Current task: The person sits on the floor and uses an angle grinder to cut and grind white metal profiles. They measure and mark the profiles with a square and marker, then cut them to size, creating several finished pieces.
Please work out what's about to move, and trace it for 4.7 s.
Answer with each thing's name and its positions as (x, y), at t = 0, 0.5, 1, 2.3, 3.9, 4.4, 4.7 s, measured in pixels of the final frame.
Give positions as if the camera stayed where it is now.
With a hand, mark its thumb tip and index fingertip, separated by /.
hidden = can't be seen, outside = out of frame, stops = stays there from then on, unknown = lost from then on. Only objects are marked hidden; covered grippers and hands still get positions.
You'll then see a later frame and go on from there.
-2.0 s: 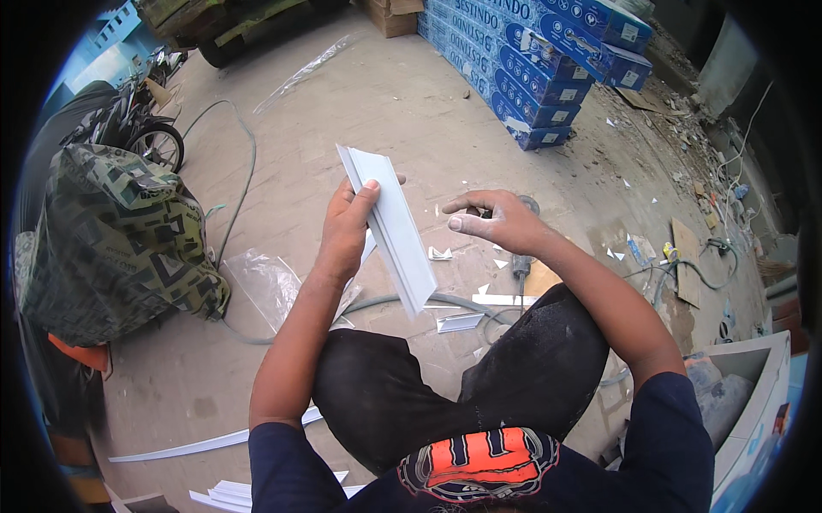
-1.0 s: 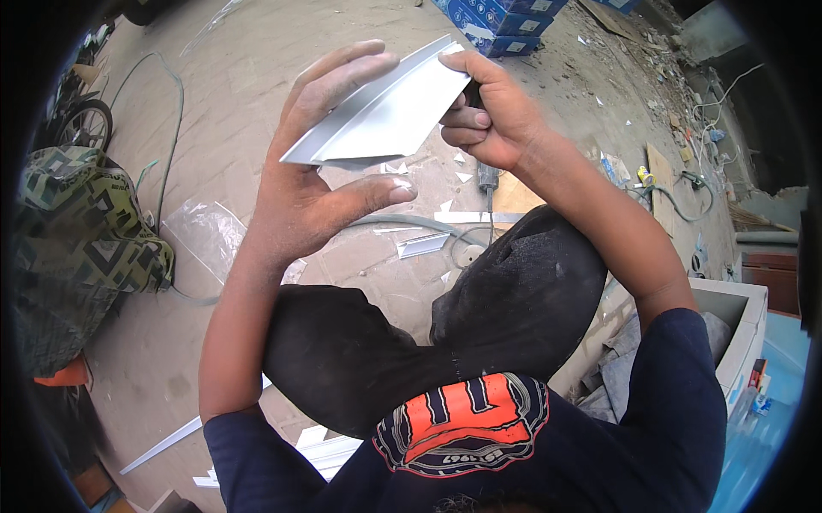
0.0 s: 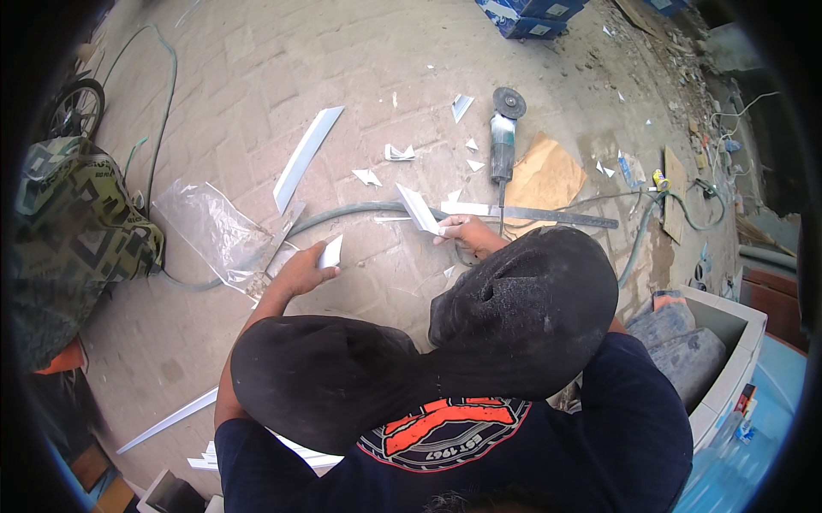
longer white mitred profile: (324, 258) (348, 272) (344, 268) (327, 284) (327, 284) (327, 284) (343, 274)
short white mitred profile: (419, 209) (404, 204) (407, 218) (395, 218) (329, 221) (409, 221) (409, 221)
long steel ruler: (529, 214) (529, 214) (529, 214) (529, 214) (562, 210) (515, 194) (494, 186)
left hand: (337, 272)/(324, 248) (349, 280)/(341, 264) (344, 281)/(334, 265) (392, 245)/(394, 203) (330, 223)/(328, 215) (337, 259)/(322, 238) (348, 288)/(334, 270)
right hand: (441, 232)/(437, 228) (440, 219)/(439, 216) (445, 212)/(440, 208) (422, 207)/(414, 208) (593, 241)/(591, 223) (540, 259)/(543, 236) (526, 230)/(526, 203)

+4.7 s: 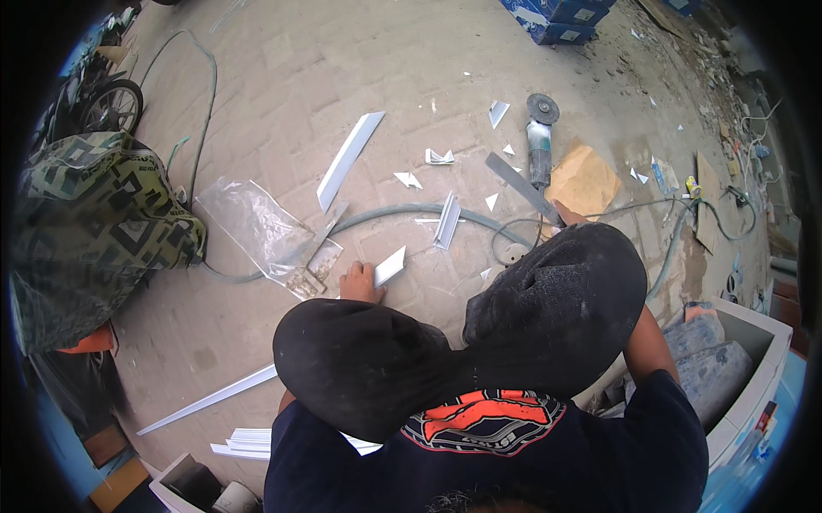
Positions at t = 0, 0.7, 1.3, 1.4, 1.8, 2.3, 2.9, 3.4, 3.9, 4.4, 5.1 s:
longer white mitred profile: (379, 273) (215, 69) (242, 87) (235, 100) (232, 93) (206, 111) (211, 94) (214, 134) (228, 127) (247, 100) (275, 99)
long steel ruler: (524, 189) outside (324, 78) (323, 79) (298, 80) (259, 111) (284, 166) (292, 166) (313, 153) (322, 130) (386, 134)
left hand: (384, 287)/(370, 270) (188, 42)/(207, 35) (191, 73)/(221, 42) (183, 75)/(216, 47) (160, 83)/(196, 55) (169, 70)/(168, 61) (160, 84)/(134, 79) (169, 87)/(150, 79) (175, 84)/(158, 74) (161, 97)/(146, 86) (201, 79)/(193, 66)
right hand: (556, 232)/(556, 206) (389, 68)/(377, 7) (390, 126)/(386, 81) (391, 127)/(386, 82) (389, 130)/(391, 74) (377, 146)/(373, 70) (378, 131)/(387, 126) (395, 136)/(397, 133) (402, 128)/(408, 126) (403, 115)/(409, 117) outside/(300, 23)

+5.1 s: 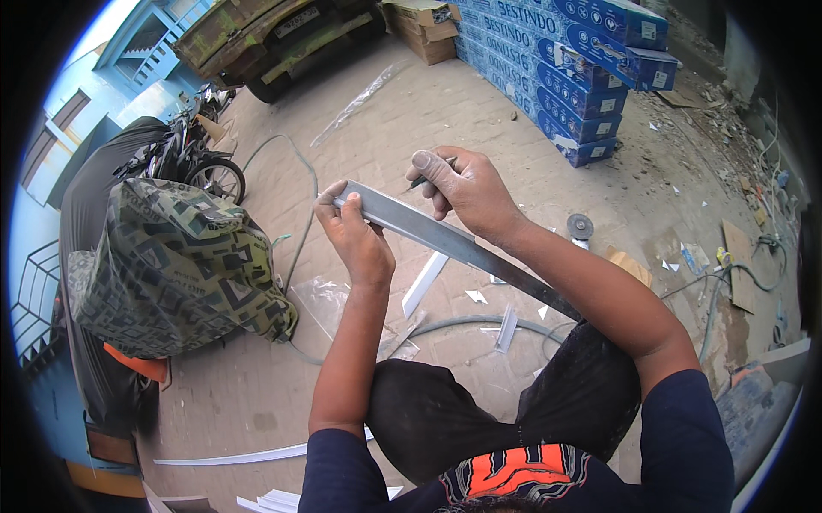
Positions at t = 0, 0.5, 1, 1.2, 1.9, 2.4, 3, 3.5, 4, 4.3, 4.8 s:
longer white mitred profile: (401, 223) (391, 225) (371, 217) (371, 216) (378, 213) (377, 213) (377, 214) (387, 219) stops
long steel ruler: (460, 248) (424, 235) (413, 234) (414, 235) (418, 230) (417, 226) (417, 226) (416, 232) (409, 234) stops
short dark green pencil: (429, 174) (436, 213) (466, 230) (464, 231) (470, 230) (474, 223) (473, 225) (426, 197) (404, 185) stops
left hand: (351, 198)/(344, 187) (351, 203)/(342, 191) (319, 205)/(304, 197) (321, 205)/(306, 197) (329, 202)/(312, 192) (331, 200)/(315, 190) (330, 202)/(316, 192) (349, 206)/(334, 196) (359, 211)/(344, 198) stops
right hand: (415, 161)/(414, 181) (423, 218)/(425, 206) (437, 236)/(453, 241) (439, 238)/(455, 241) (441, 237)/(458, 233) (446, 231)/(464, 223) (448, 234)/(463, 225) (409, 198)/(396, 181) (399, 196)/(397, 189) (405, 199)/(403, 191) (404, 202)/(403, 194)

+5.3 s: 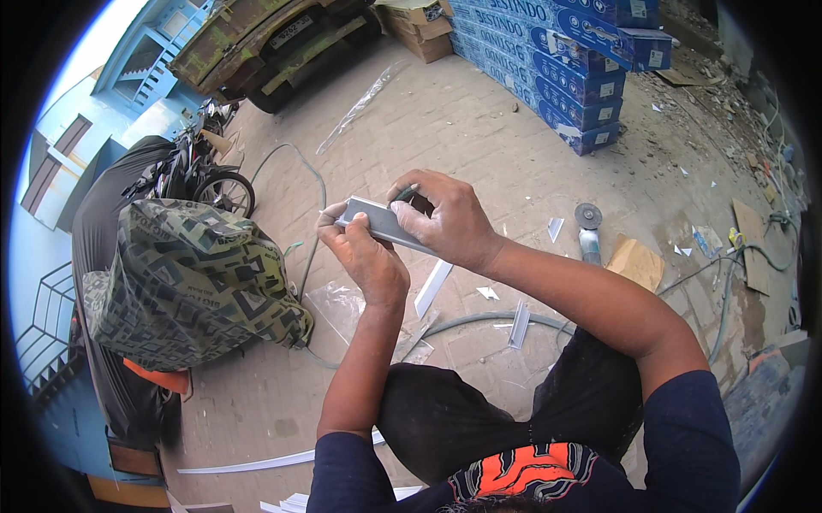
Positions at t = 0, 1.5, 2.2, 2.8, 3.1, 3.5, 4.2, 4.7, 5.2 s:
longer white mitred profile: (389, 228) (401, 232) (401, 233) (402, 233) (402, 234) (404, 233) (404, 236) (389, 224) (416, 294)
long steel ruler: (405, 232) (420, 239) (420, 239) (419, 238) (419, 238) (421, 238) (468, 250) (457, 208) (545, 308)
left hand: (360, 218)/(343, 206) (372, 215)/(357, 204) (374, 215)/(359, 204) (376, 216)/(360, 204) (377, 216)/(362, 204) (378, 216)/(363, 203) (360, 215)/(342, 203) (347, 207)/(299, 196) (399, 232)/(403, 226)
right hand: (401, 209)/(399, 199) (396, 195)/(393, 188) (395, 194)/(391, 188) (396, 195)/(391, 188) (394, 195)/(391, 188) (397, 195)/(392, 188) (470, 222)/(484, 233) (483, 215)/(496, 228) (567, 328)/(575, 317)

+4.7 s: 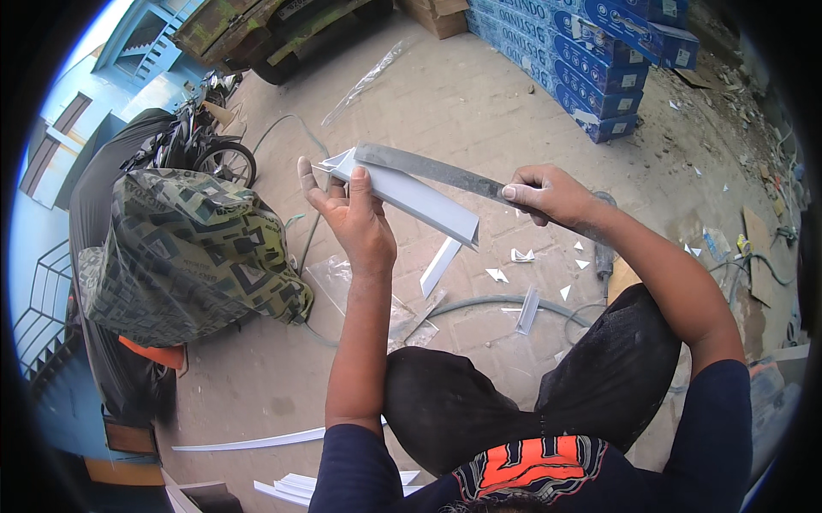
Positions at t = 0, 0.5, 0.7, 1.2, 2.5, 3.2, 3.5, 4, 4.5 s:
longer white mitred profile: (408, 196) (431, 273) (438, 291) (414, 300) (442, 228) (465, 205) (427, 187) (455, 181) (432, 194)
long steel ruler: (478, 185) (556, 295) (534, 331) stops
metal try square: (420, 318) (420, 318) (420, 318) (420, 318) (420, 318) (354, 315) (349, 193) (426, 167) (386, 193)
clear plastic bag: (334, 282) (334, 282) (334, 282) (334, 282) (341, 306) (357, 305) stops
left hand: (364, 175)/(311, 161) (417, 205)/(420, 200) (454, 235)/(452, 235) (431, 273)/(432, 260) (387, 306)/(380, 310) (375, 327)/(366, 328) (372, 212)/(370, 195) (452, 170)/(400, 164) (432, 183)/(366, 153)
right hand: (508, 193)/(520, 208) (577, 318)/(585, 307) (563, 352)/(567, 340) (680, 339)/(682, 332) (451, 238)/(453, 238) (459, 214)/(460, 214) (428, 200)/(427, 194) (460, 189)/(447, 178) (455, 198)/(452, 194)

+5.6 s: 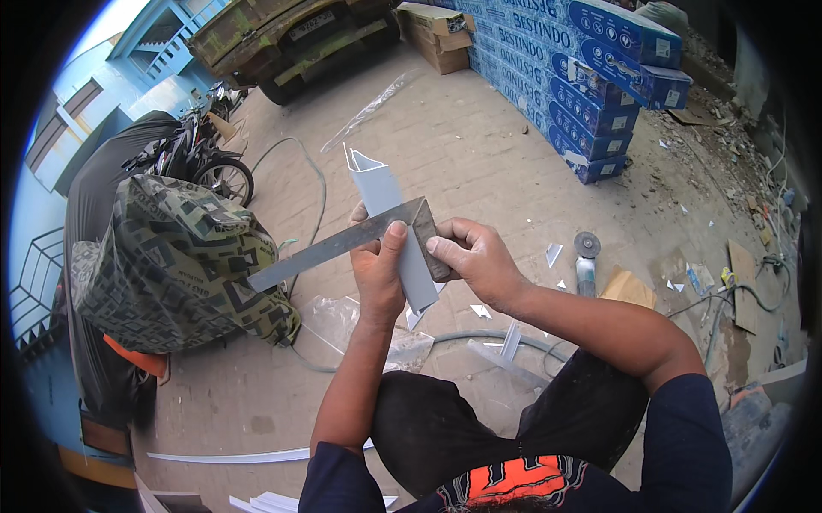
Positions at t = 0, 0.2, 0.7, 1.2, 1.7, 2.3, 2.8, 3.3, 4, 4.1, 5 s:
longer white mitred profile: (398, 233) (395, 229) (394, 234) (416, 235) (419, 234) (429, 236) (423, 235) (414, 232) (419, 252) stops
metal try square: (371, 231) (369, 228) (365, 227) (389, 232) (389, 233) (395, 233) (394, 234) (384, 222) (379, 227) stops
left hand: (400, 223)/(380, 196) (397, 218)/(383, 198) (397, 213)/(393, 203) (425, 222)/(409, 197) (430, 224)/(411, 194) (442, 227)/(427, 201) (438, 226)/(417, 197) (414, 215)/(398, 194) (410, 213)/(411, 208) (410, 214)/(413, 207) (411, 213)/(420, 215)
right hand: (433, 243)/(426, 241) (430, 241)/(426, 243) (457, 209)/(449, 176) (453, 196)/(447, 191) (450, 207)/(447, 198) (449, 209)/(447, 200) (452, 195)/(453, 187) (440, 223)/(437, 214) (435, 223)/(432, 222) (436, 223)/(433, 218) (460, 179)/(448, 176)

